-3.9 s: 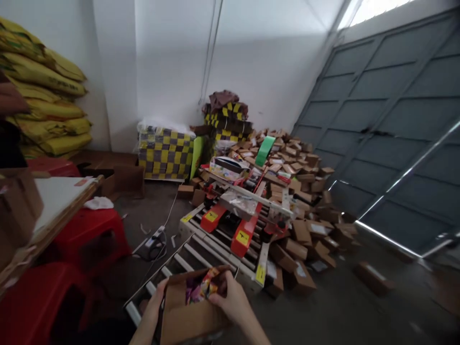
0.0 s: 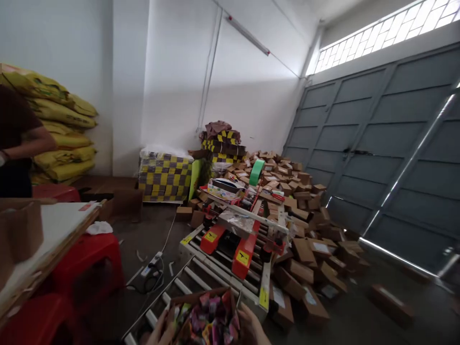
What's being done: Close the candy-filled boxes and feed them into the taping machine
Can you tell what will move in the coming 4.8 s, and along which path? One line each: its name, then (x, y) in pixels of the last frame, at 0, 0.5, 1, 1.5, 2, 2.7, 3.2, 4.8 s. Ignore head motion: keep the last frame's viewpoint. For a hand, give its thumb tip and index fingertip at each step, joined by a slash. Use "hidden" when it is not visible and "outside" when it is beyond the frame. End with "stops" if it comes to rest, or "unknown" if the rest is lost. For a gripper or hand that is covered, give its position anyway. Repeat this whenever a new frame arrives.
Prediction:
candy-filled cardboard box: hidden (198, 320) outside outside outside (219, 315) hidden hidden
candy-filled cardboard box: hidden hidden outside outside outside outside outside (191, 324)

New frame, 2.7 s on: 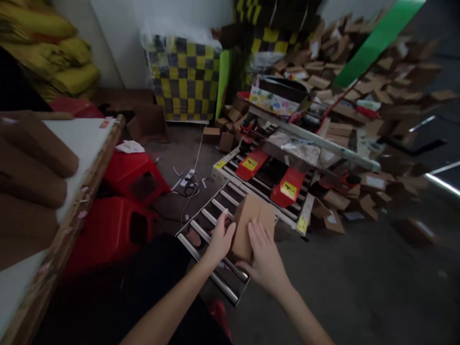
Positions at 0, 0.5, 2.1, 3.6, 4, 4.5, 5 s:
candy-filled cardboard box: (24, 235) (24, 235) (231, 240) (235, 244) (238, 243) (239, 252) (239, 251)
left hand: (233, 222)/(229, 210) outside (193, 244)/(195, 232) (225, 260)/(221, 238) (223, 257)/(223, 235) (225, 265)/(227, 236) (230, 259)/(236, 241)
right hand: (238, 254)/(248, 220) (219, 215)/(219, 204) (269, 242)/(262, 218) (231, 223)/(240, 201) (227, 235)/(231, 215) (228, 240)/(229, 217) (235, 258)/(247, 226)

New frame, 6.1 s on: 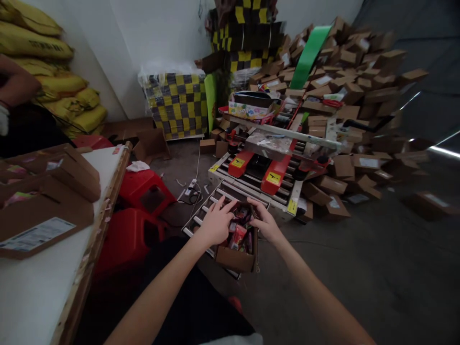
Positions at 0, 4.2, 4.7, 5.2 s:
candy-filled cardboard box: (40, 217) (225, 221) (229, 224) (231, 226)
right hand: (252, 220)/(246, 200) (258, 234)/(251, 231) (255, 238)/(244, 229) (244, 222)/(246, 219)

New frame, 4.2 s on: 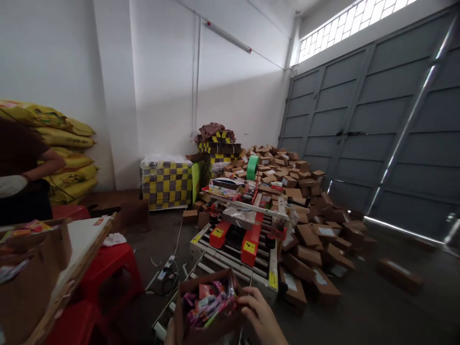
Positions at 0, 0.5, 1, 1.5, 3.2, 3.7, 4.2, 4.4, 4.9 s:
candy-filled cardboard box: (24, 285) (24, 285) (24, 285) (24, 285) (24, 289) (157, 302) (216, 314) (217, 315) (213, 312)
right hand: (241, 309)/(235, 308) (237, 313)/(227, 305) (228, 299)/(230, 297) (219, 297)/(217, 295) (20, 319)/(32, 308) (193, 303)/(194, 273) (238, 323)/(231, 295) (235, 310)/(231, 300) (229, 295)/(227, 277)

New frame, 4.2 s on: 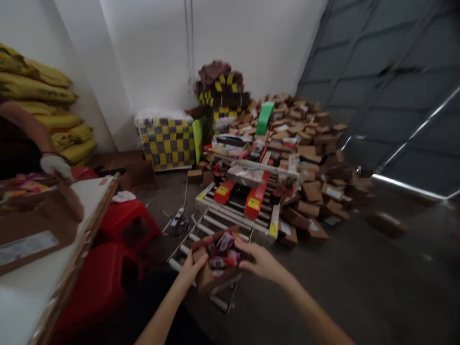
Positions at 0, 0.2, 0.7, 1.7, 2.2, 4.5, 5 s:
candy-filled cardboard box: (32, 228) (32, 228) (32, 228) (32, 228) (32, 228) (217, 249) (214, 246)
left hand: (207, 257)/(200, 249) (212, 254)/(202, 245) (206, 254)/(199, 245) (226, 259)/(225, 235) (228, 260)/(222, 238) unknown
right hand: (239, 266)/(233, 244) (236, 255)/(233, 247) (231, 243)/(229, 229) (234, 238)/(238, 225) (223, 246)/(226, 228) (246, 260)/(243, 254) (231, 254)/(227, 248)

